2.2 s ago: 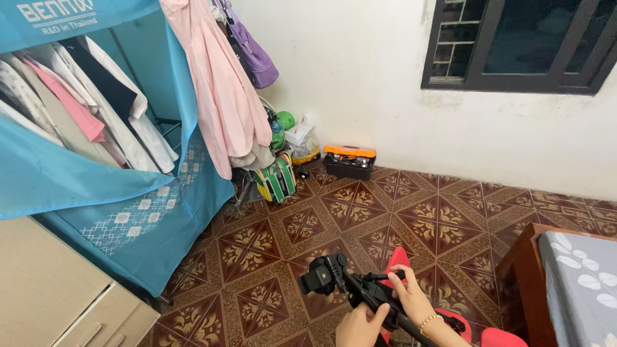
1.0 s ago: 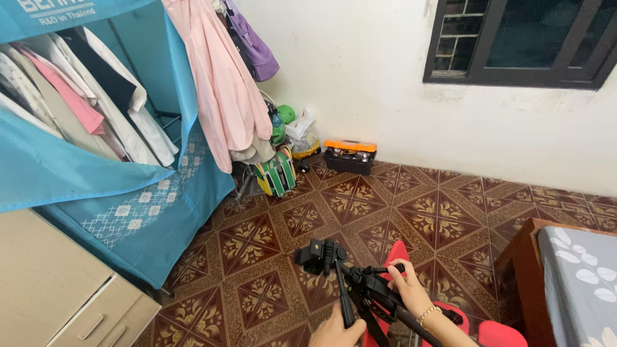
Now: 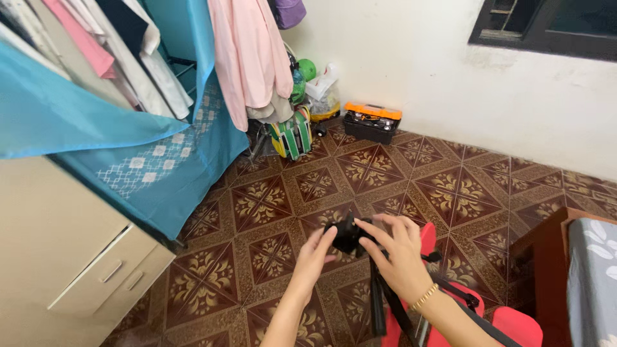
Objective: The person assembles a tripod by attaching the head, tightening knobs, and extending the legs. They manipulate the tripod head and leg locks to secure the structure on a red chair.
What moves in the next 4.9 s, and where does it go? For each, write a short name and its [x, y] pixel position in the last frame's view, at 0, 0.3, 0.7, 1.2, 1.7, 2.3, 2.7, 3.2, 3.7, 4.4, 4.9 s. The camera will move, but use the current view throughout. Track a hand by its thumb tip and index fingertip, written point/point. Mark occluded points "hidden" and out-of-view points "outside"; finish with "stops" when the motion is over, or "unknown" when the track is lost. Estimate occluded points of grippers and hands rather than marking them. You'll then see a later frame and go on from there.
black camera tripod: [362, 247] [362, 251] [378, 266] [383, 270] [411, 285] [486, 322] [517, 343] outside outside outside outside
left hand: [333, 229]/[335, 227] [341, 244]/[347, 229] [355, 255]/[360, 238] [364, 266]/[367, 215] [392, 281]/[405, 228] [484, 336]/[500, 251] [484, 332]/[488, 296] outside/[501, 312] [501, 329]/[513, 328] [558, 342]/[559, 340] [570, 315]/outside
right hand: [364, 243]/[359, 221] [372, 256]/[367, 238] [392, 272]/[395, 251] [393, 273]/[395, 249] [432, 290]/[432, 265] [545, 340]/[531, 304] outside/[582, 331] outside/[616, 346] outside/[609, 337] outside outside

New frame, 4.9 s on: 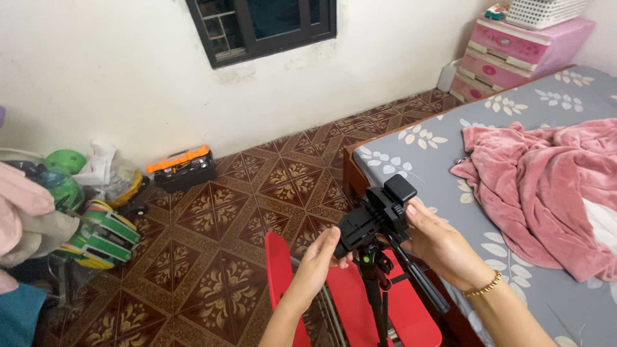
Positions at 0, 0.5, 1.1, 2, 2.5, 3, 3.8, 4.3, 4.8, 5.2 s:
black camera tripod: [374, 246] [364, 242] [350, 257] [331, 255] [334, 261] [332, 268] [327, 263] stops
left hand: [334, 226]/[352, 247] [326, 229]/[330, 223] [314, 243]/[318, 239] [291, 243]/[299, 244] [300, 248]/[302, 240] [306, 254]/[291, 238] [300, 257]/[288, 240] [295, 257]/[285, 241] stops
right hand: [415, 213]/[397, 203] [387, 209]/[372, 194] [380, 309]/[377, 298] [362, 311]/[366, 277] [338, 291]/[345, 250] [286, 234]/[311, 211] [260, 204]/[287, 190] [334, 184]/[330, 177] [314, 189]/[307, 204] [309, 189]/[299, 199]

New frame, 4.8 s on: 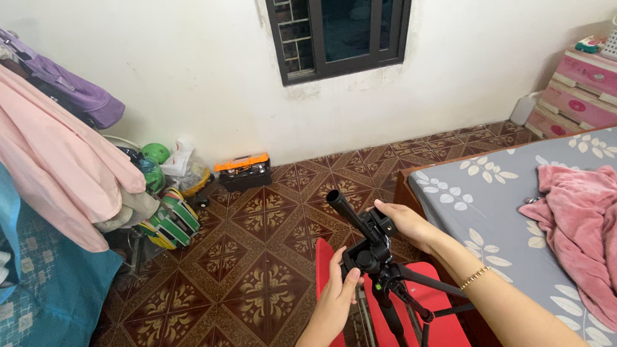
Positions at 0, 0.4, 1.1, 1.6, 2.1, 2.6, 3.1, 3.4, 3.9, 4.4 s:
black camera tripod: [382, 272] [380, 273] [383, 273] [386, 274] [379, 276] [381, 276] [389, 281] [390, 282] [403, 279] [407, 278]
left hand: [354, 266]/[344, 250] [354, 268]/[345, 249] [364, 271]/[348, 249] [367, 276]/[353, 248] [357, 273]/[345, 251] [349, 269]/[344, 256] [362, 280]/[348, 253] [367, 283]/[351, 252] [373, 281]/[365, 253] [378, 278]/[369, 252]
right hand: [377, 202]/[367, 216] [373, 201]/[361, 210] [374, 189]/[359, 186] [374, 191]/[358, 188] [372, 214]/[357, 208] [392, 234]/[380, 229] [423, 258]/[416, 263] [431, 255]/[419, 266] [466, 262]/[458, 254] [432, 297]/[438, 283]

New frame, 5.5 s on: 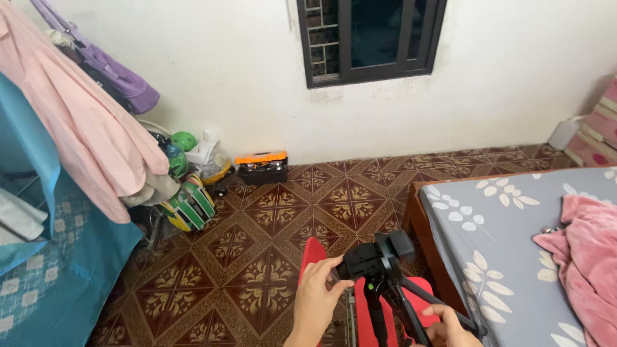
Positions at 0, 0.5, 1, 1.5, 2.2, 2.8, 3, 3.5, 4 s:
black camera tripod: [380, 278] [379, 272] [380, 272] [384, 273] [374, 268] [383, 266] [384, 271] [391, 270] [386, 268]
left hand: [352, 282]/[338, 258] [352, 278]/[338, 253] [352, 281]/[340, 255] [357, 279]/[345, 254] [353, 271]/[342, 251] [342, 251]/[347, 256] [342, 245]/[353, 271] [353, 260]/[350, 248] [345, 258]/[354, 265]
right hand: [425, 340]/[430, 318] [398, 313]/[402, 280] [353, 218]/[363, 195] [362, 223]/[367, 202] [390, 326]/[394, 306] [416, 321]/[422, 315] [409, 310]/[416, 302] [409, 306]/[416, 294] [404, 300]/[418, 289]

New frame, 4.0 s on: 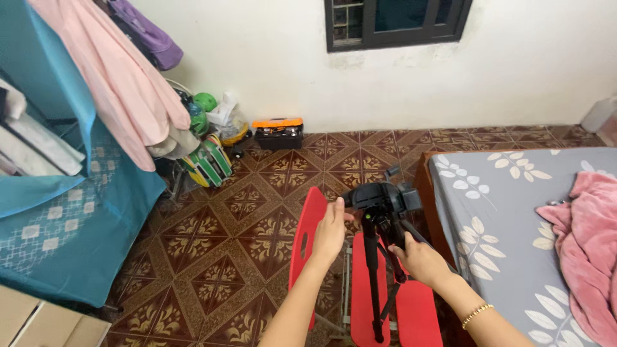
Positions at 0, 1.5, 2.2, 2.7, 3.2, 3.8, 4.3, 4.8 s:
black camera tripod: [378, 216] [389, 234] [393, 225] [387, 221] [384, 215] [380, 210] [378, 209] [376, 205]
left hand: [339, 200]/[348, 210] [361, 211]/[357, 196] [358, 199]/[361, 202] [357, 196]/[357, 196] [351, 197]/[351, 197] stops
right hand: [393, 247]/[407, 239] [404, 273]/[420, 273] [406, 259]/[416, 257] [405, 257]/[408, 247] [405, 271]/[410, 280] [400, 242]/[404, 268] [390, 217]/[392, 195] [366, 145]/[371, 139]

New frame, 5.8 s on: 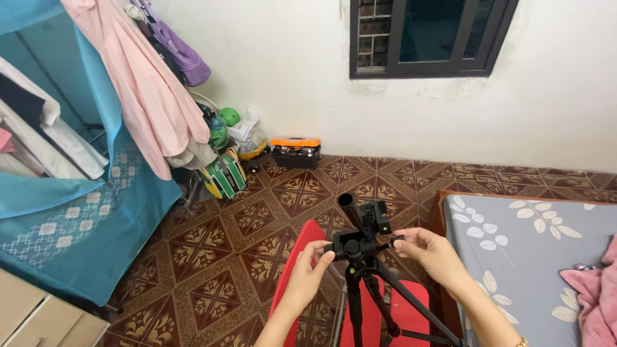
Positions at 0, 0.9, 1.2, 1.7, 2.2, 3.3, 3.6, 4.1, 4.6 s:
black camera tripod: [361, 262] [373, 267] [377, 268] [379, 268] [370, 264] [371, 266] [371, 264] [377, 268] [374, 272]
left hand: [332, 252]/[329, 245] [343, 253]/[342, 252] [343, 247]/[343, 261] [352, 243]/[348, 257] [340, 236]/[339, 257] [392, 328]/[388, 318] [404, 339]/[393, 337] [411, 337]/[402, 333] [407, 330]/[398, 313]
right hand: [400, 244]/[396, 236] [421, 243]/[412, 248] [422, 249]/[415, 246] [426, 251]/[417, 242] [416, 248]/[407, 238] [420, 241]/[411, 242] [416, 238]/[411, 253] [419, 256]/[409, 264] [415, 261]/[413, 268]

